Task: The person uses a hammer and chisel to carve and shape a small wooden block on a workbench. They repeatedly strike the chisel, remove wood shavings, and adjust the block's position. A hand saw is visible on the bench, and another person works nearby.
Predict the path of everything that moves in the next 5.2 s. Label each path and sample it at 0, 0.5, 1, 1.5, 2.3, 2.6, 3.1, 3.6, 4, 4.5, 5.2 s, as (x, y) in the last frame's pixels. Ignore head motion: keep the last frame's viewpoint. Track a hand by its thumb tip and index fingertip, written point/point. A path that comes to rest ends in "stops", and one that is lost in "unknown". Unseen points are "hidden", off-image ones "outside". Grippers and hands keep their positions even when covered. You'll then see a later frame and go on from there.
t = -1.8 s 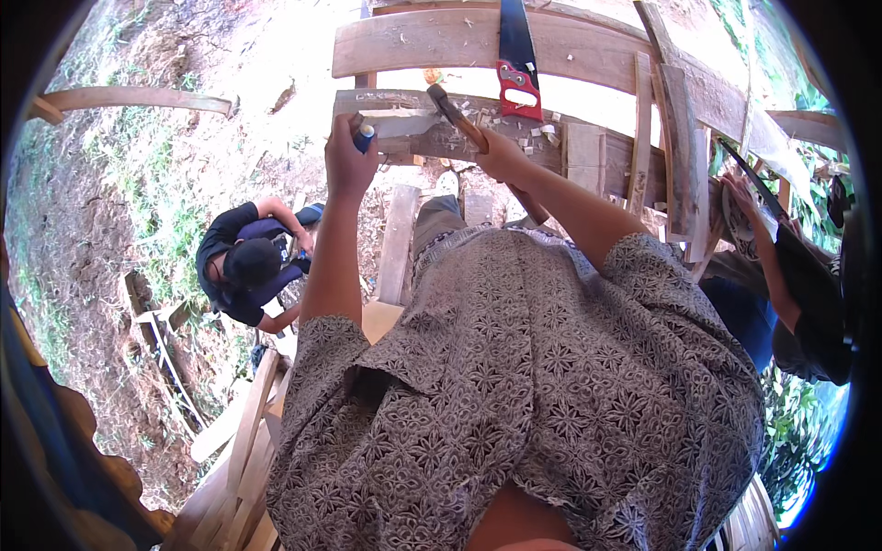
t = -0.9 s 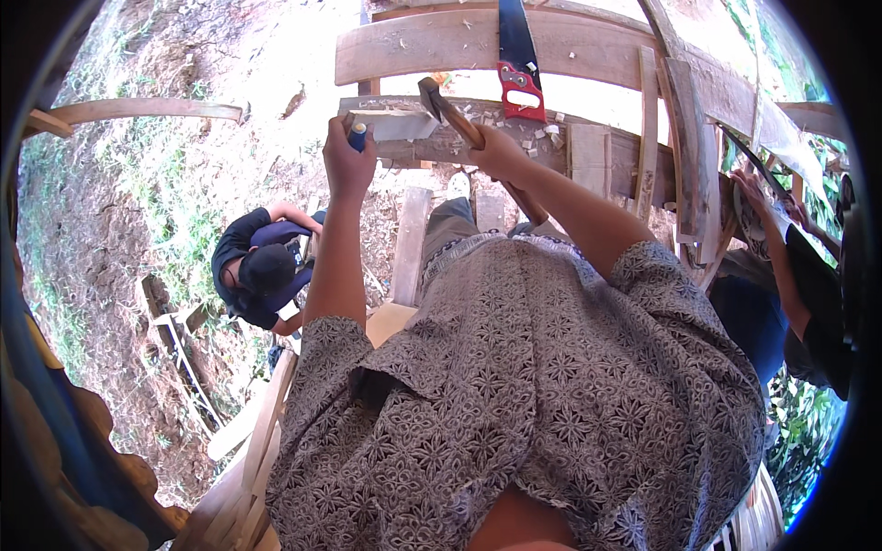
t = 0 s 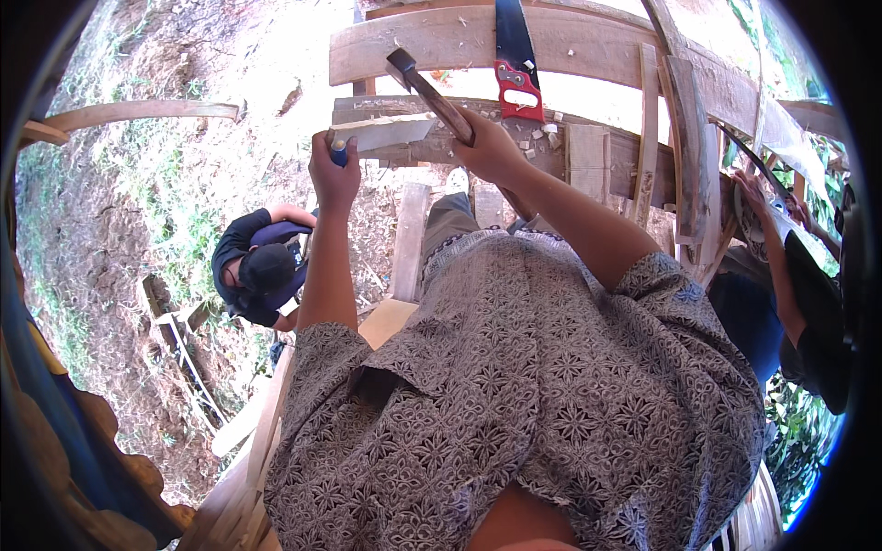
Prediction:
wooden-handled hatchet hammer: (456, 124) (461, 141) (468, 131) (474, 118) (459, 128) (456, 141) (455, 138) (466, 145) (472, 149) (574, 204) (540, 228)
small pale wooden block: (383, 132) (379, 134) (385, 132) (381, 143) (385, 145) (380, 148) (378, 147) (378, 145) (380, 146) (353, 138) (364, 65)
blue-handled chisel: (339, 154) (339, 159) (345, 152) (332, 177) (335, 182) (334, 185) (334, 184) (338, 181) (338, 177) (318, 203) (293, 106)
left hand: (355, 140)/(335, 135) (354, 141)/(335, 134) (359, 138)/(339, 129) (349, 160)/(333, 151) (352, 166)/(338, 154) (352, 168)/(336, 160) (350, 163)/(334, 158) (351, 165)/(335, 156) (354, 162)/(338, 152) (289, 169)/(278, 163) (274, 57)/(280, 47)
right hand: (459, 147)/(453, 118) (461, 149)/(459, 120) (464, 145)/(464, 119) (467, 143)/(471, 119) (459, 160)/(460, 131) (455, 165)/(453, 137) (457, 160)/(451, 137) (464, 167)/(466, 155) (469, 175)/(476, 166) (563, 222)/(564, 204) (524, 241)/(531, 236)

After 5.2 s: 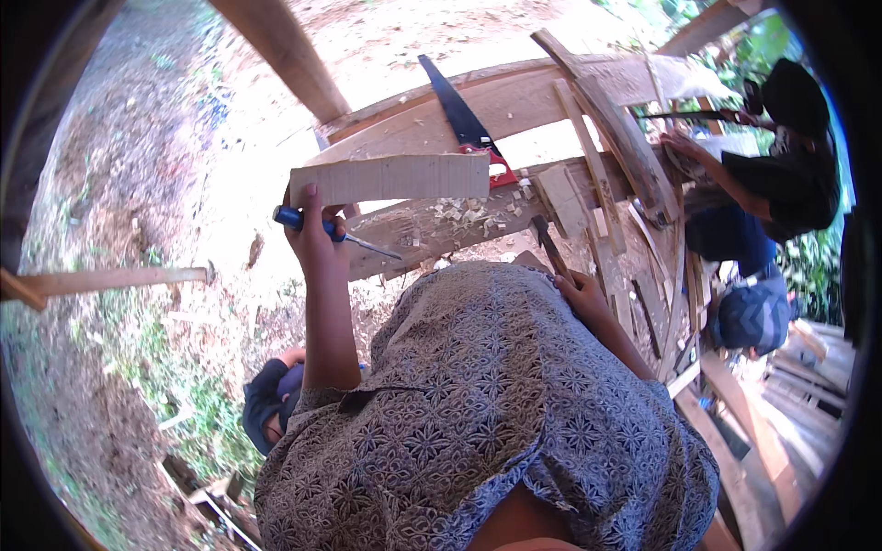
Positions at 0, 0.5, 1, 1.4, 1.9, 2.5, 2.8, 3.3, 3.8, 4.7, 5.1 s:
wooden-handled hatchet hammer: (558, 264) (616, 430) outside outside outside hidden hidden hidden hidden hidden hidden
small pale wooden block: (391, 179) (498, 172) (540, 177) (513, 166) (482, 172) (414, 197) (442, 159) (365, 204) (375, 240) (459, 233) (459, 236)
blue-handled chisel: (335, 231) (448, 159) (505, 147) (477, 136) (438, 169) (372, 219) (407, 195) (388, 237) (525, 231) (530, 241) (494, 239)
left hand: (310, 184)/(300, 177) (478, 114)/(468, 113) (543, 117)/(535, 120) (508, 109)/(502, 104) (451, 120)/(442, 125) (359, 173)/(360, 178) (383, 146)/(385, 150) (316, 212)/(324, 212) (330, 253)/(340, 251) (430, 202)/(412, 191) (428, 211)/(411, 196)
right hand: (554, 280)/(552, 276) (609, 424)/(599, 431) outside outside (557, 543)/(555, 547) outside (662, 308)/(659, 289) (458, 247)/(452, 240) (511, 171)/(509, 184) (531, 249)/(516, 230) (501, 245)/(485, 230)

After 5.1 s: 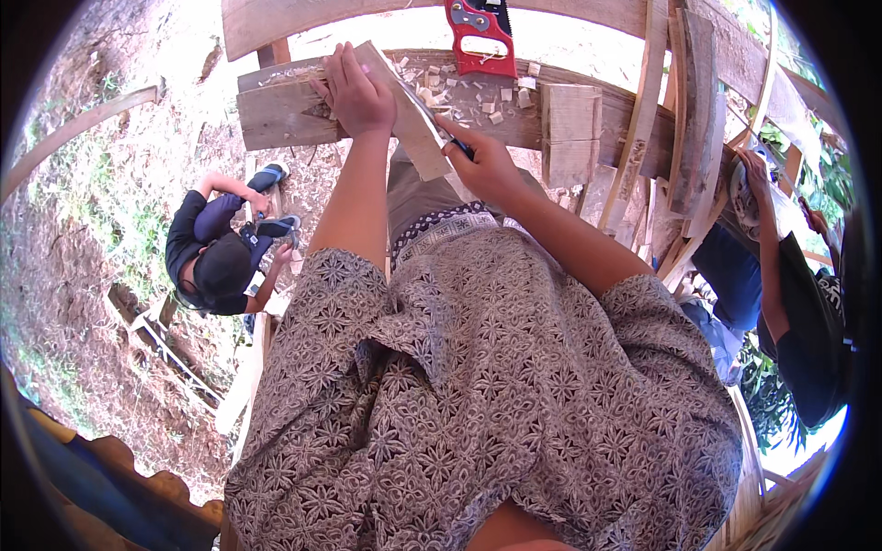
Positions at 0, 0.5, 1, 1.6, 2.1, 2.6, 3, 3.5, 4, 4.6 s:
small pale wooden block: (402, 113) (404, 112) (402, 111) (398, 108) (390, 109) (400, 110) (398, 110) (392, 109) (375, 103) (345, 98)
blue-handled chisel: (446, 138) (437, 132) (434, 118) (426, 112) (415, 129) (466, 126) (439, 115) (419, 126) (408, 106) (397, 74)
left hand: (368, 68)/(349, 43) (367, 71)/(351, 44) (367, 69)/(351, 44) (363, 69)/(346, 45) (360, 69)/(344, 45) (360, 69)/(342, 44) (359, 71)/(341, 46) (358, 70)/(340, 46) (431, 165)/(372, 149) (375, 148)/(343, 106)
right hand: (451, 151)/(440, 120) (443, 147)/(434, 120) (434, 125)/(426, 101) (417, 121)/(415, 99) (407, 120)/(402, 107) (471, 121)/(459, 118) (444, 118)/(439, 117) (426, 112)/(417, 122) (407, 115)/(400, 116) (408, 84)/(403, 67)

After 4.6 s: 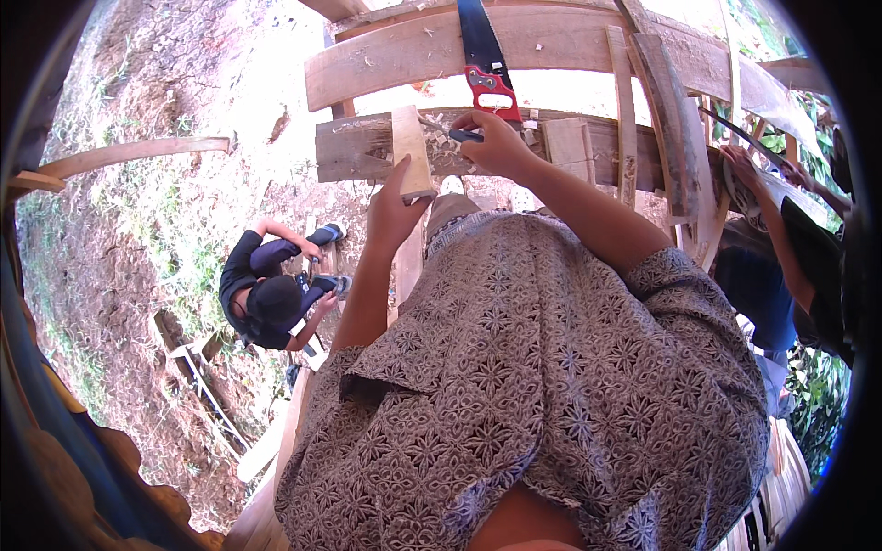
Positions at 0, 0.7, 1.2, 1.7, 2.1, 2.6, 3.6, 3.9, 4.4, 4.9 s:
small pale wooden block: (411, 152) (473, 194) (486, 202) (478, 198) (467, 185) (436, 186) (426, 195) (435, 187) (416, 185) (435, 187)
blue-handled chisel: (452, 134) (507, 162) (508, 163) (477, 160) (459, 151) (448, 147) (427, 134) (452, 134) (510, 186) (495, 200)
left hand: (434, 195)/(408, 159) (482, 203)/(482, 173) (499, 216)/(486, 189) (471, 171)/(484, 141) (463, 166)/(470, 147) (453, 160)/(459, 148) (431, 152)/(425, 133) (405, 182)/(371, 161) (408, 198)/(397, 186) (433, 209)/(433, 180)
right hand: (461, 141)/(457, 128) (495, 172)/(496, 150) (499, 171)/(500, 151) (469, 167)/(471, 141) (609, 163)/(619, 161) (600, 210)/(644, 195) (423, 152)/(434, 129) (438, 138)/(448, 130) (529, 199)/(528, 185) (508, 218)/(502, 196)

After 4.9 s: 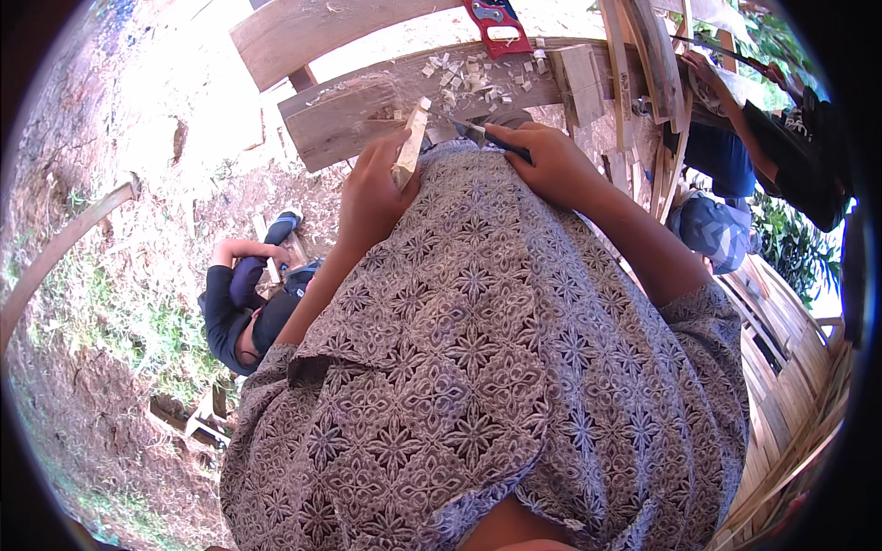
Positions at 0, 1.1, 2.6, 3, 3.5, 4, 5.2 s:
small pale wooden block: (411, 142) (425, 132) (418, 134) (408, 119) (409, 116) (428, 123) (436, 114)
blue-handled chisel: (487, 136) (475, 121) (470, 103) (456, 105) (483, 96) (464, 91) (473, 92)
left hand: (419, 169)/(406, 134) (435, 154)/(414, 124) (427, 164)/(408, 126) (422, 135)/(398, 108) (418, 137)/(394, 118) (449, 158)/(419, 128) (444, 139)/(417, 115)
right hand: (512, 154)/(492, 130) (490, 135)/(477, 117) (486, 109)/(480, 92) (467, 117)/(465, 108) (504, 108)/(494, 90) (475, 93)/(469, 83) (478, 103)/(474, 94)

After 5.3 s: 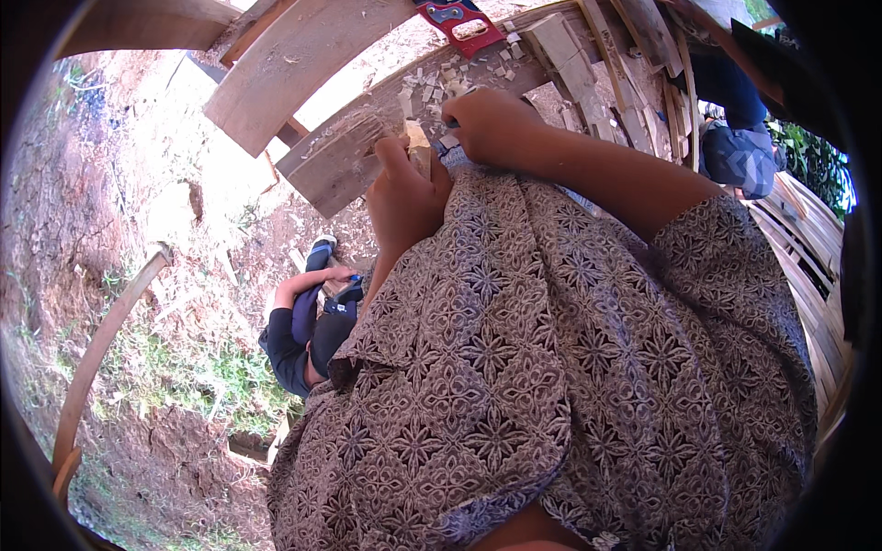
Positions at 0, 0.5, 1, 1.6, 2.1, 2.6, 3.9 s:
small pale wooden block: (418, 146) (407, 159) (409, 163) (409, 167) (392, 177) (388, 158) (381, 151)
blue-handled chisel: (448, 121) (458, 108) (445, 115) (448, 111) (472, 103) (483, 119) (490, 129)
left hand: (431, 156)/(398, 144) (421, 179)/(393, 170) (423, 189)/(394, 179) (422, 194)/(392, 182) (404, 201)/(375, 182) (361, 181)/(354, 165) (368, 210)/(379, 182)
right hand: (463, 133)/(459, 125) (470, 118)/(458, 102) (452, 129)/(443, 114) (460, 117)/(447, 104) (485, 118)/(479, 97) (500, 130)/(498, 118) (511, 146)/(503, 138)

